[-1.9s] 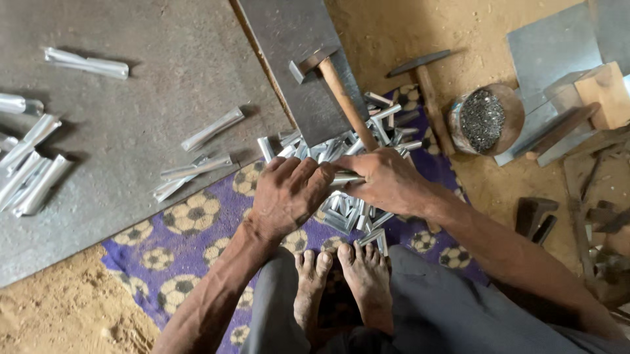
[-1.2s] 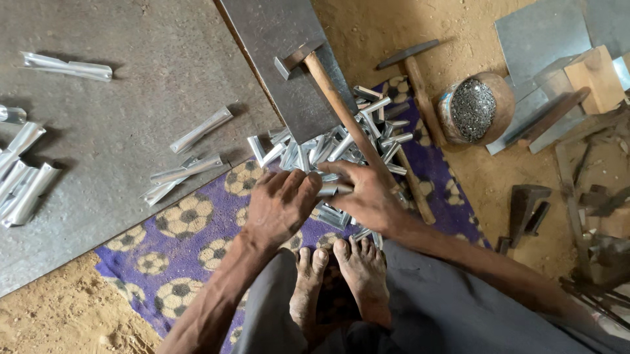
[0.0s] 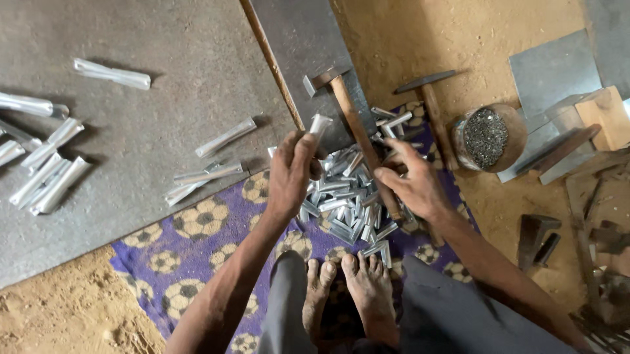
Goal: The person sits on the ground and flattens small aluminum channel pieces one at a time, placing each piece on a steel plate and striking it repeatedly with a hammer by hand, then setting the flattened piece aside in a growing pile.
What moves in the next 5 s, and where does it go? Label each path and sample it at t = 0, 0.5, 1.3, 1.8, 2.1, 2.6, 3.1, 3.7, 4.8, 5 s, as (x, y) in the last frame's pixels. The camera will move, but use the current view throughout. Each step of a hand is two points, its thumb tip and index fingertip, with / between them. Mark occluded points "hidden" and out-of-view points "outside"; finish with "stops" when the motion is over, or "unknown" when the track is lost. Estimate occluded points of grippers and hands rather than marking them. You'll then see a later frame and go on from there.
wooden-handled hammer: (354, 122) (388, 119) (378, 146) (389, 125) (386, 130) (381, 122) (376, 142) (387, 148) (371, 119) (373, 121)
aluminum channel piece: (318, 129) (324, 126) (319, 123) (319, 121) (306, 125) (318, 119) (318, 121) (307, 105) (330, 123) hidden
left hand: (305, 138)/(315, 148) (313, 132)/(318, 154) (315, 139)/(312, 133) (313, 137)/(309, 131) (296, 143)/(296, 136) (313, 129)/(304, 143) (311, 132)/(304, 141) (298, 118)/(299, 134) (318, 134)/(301, 160) (259, 135)/(255, 136)
right hand: (373, 166)/(383, 132) (414, 187)/(425, 156) (412, 204)/(411, 176) (417, 190)/(420, 162) (411, 191)/(414, 163) (410, 184)/(415, 153) (405, 196)/(404, 165) (408, 202)/(411, 175) (394, 167)/(393, 136) (397, 173)/(396, 142)

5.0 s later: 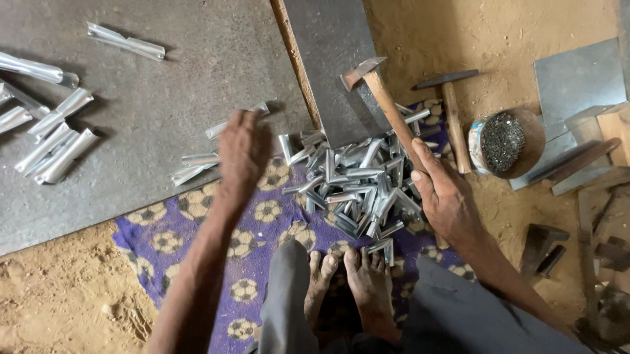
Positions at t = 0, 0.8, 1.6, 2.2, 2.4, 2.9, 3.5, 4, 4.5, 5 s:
wooden-handled hammer: (395, 117) (403, 142) (401, 137) (390, 143) (391, 153) (386, 128) (386, 128) (386, 128) (386, 128) (418, 128)
aluminum channel piece: (237, 120) (327, 121) (329, 121) (324, 123) (325, 120) (342, 151) (356, 194) (381, 185) (374, 156) (332, 110)
left hand: (274, 123)/(269, 124) (317, 133)/(317, 132) (322, 134)/(314, 136) (315, 131)/(321, 150) (316, 133)/(323, 150) (329, 155)/(318, 152) (359, 196)/(350, 183) (377, 196)/(370, 159) (365, 169)/(376, 173) (323, 118)/(326, 140)
right hand: (414, 173)/(417, 141) (428, 194)/(430, 200) (425, 189)/(428, 188) (417, 190)/(421, 191) (419, 197)/(421, 192) (405, 172)/(420, 142) (356, 206)/(348, 179) (368, 189)/(363, 172) (402, 170)/(391, 135) (437, 193)/(455, 157)

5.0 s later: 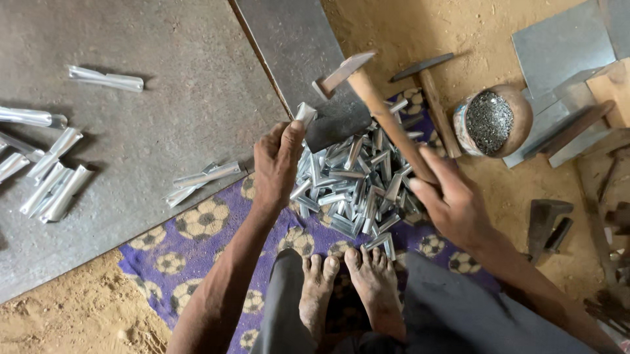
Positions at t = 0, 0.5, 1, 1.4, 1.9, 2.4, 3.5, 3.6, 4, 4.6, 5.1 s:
wooden-handled hammer: (388, 123) (371, 141) (383, 145) (385, 134) (368, 127) (373, 122) (405, 157) (379, 155) (376, 126) (372, 117) (373, 124)
aluminum channel piece: (207, 175) (207, 175) (207, 175) (207, 175) (207, 175) (207, 175) (207, 175) (207, 175) (207, 175) (207, 175) (224, 170)
aluminum channel piece: (191, 187) (191, 187) (191, 187) (191, 187) (191, 187) (191, 187) (191, 187) (191, 187) (191, 187) (191, 187) (183, 174)
left hand: (295, 126)/(304, 146) (297, 125)/(304, 145) (306, 131)/(305, 125) (302, 132)/(303, 130) (294, 134)/(295, 133) (302, 126)/(297, 135) (291, 114)/(293, 135) (293, 116)/(292, 142) (293, 119)/(291, 144) (252, 159)/(247, 146) (232, 174)/(223, 166)
right hand: (418, 184)/(429, 146) (413, 197)/(412, 162) (419, 200)/(419, 172) (416, 189)/(417, 160) (405, 190)/(404, 159) (410, 182)/(408, 151) (425, 206)/(430, 186) (415, 200)/(416, 175) (405, 178)/(405, 151) (403, 175)/(402, 145) (401, 181)/(400, 149)

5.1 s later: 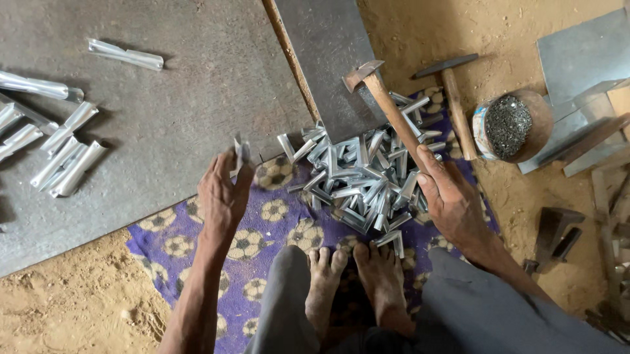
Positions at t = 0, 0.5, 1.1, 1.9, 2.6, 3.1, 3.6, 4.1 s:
wooden-handled hammer: (397, 120) (395, 120) (404, 151) (395, 133) (389, 149) (378, 123) stops
aluminum channel piece: (240, 157) (270, 135) stops
aluminum channel piece: (200, 158) (193, 137) (330, 119) (329, 118) (323, 117) (343, 152) (361, 199) (385, 185)
left hand: (247, 162)/(238, 153) (196, 145)/(208, 137) (327, 131)/(318, 139) (325, 130)/(317, 144) (313, 124)/(323, 149) (332, 162)/(329, 155) (359, 207)/(352, 192) (377, 187)/(368, 155)
right hand: (420, 180)/(422, 147) (418, 179)/(422, 148) (435, 200)/(439, 187) (432, 181)/(436, 187) (419, 192)/(423, 192) (401, 172)/(416, 135) (359, 210)/(352, 187) (371, 197)/(357, 172)

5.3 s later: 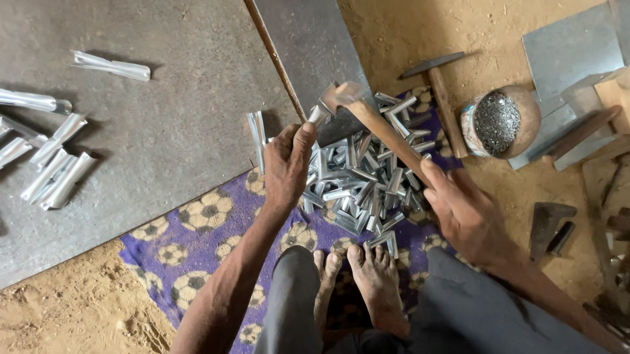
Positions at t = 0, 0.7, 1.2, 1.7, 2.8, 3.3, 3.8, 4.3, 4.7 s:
wooden-handled hammer: (389, 137) (388, 147) (395, 134) (398, 118) (398, 146) (394, 146) (397, 146) (372, 114) (383, 111)
aluminum channel piece: (317, 117) (327, 118) (331, 116) (318, 124) (323, 119) (313, 105) (319, 103) (320, 104) hidden
left hand: (309, 127)/(314, 148) (317, 133)/(315, 130) (321, 125)/(314, 137) (304, 139)/(306, 135) (314, 131)/(308, 133) (298, 115)/(299, 133) (306, 107)/(293, 136) (310, 115)/(300, 129) (158, 79)/(162, 47)
right hand: (428, 198)/(430, 166) (423, 202)/(423, 173) (421, 196)/(426, 168) (418, 180)/(425, 149) (424, 202)/(425, 176) (417, 199)/(422, 173) (418, 193)/(422, 174) (402, 168)/(402, 141) (408, 164)/(408, 137)

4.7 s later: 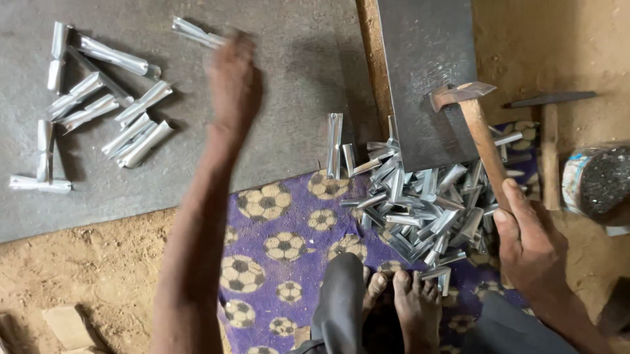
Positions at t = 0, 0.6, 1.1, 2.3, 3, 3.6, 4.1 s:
wooden-handled hammer: (487, 148) (476, 184) (485, 204) (484, 182) (475, 149) stops
aluminum channel piece: (209, 38) (320, 88) (403, 138) (397, 143) (419, 208) (426, 210) (460, 179)
left hand: (249, 63)/(259, 30) (316, 88)/(317, 79) (392, 155)/(383, 157) (388, 154)/(389, 177) (420, 204)/(406, 194) (411, 207)/(405, 198) (429, 200)/(434, 179)
right hand: (499, 213)/(509, 185) (485, 240)/(496, 215) (500, 261)/(521, 246) (494, 237)/(512, 215) (436, 223)/(442, 204) (430, 247)/(421, 195) (450, 184)/(453, 153)

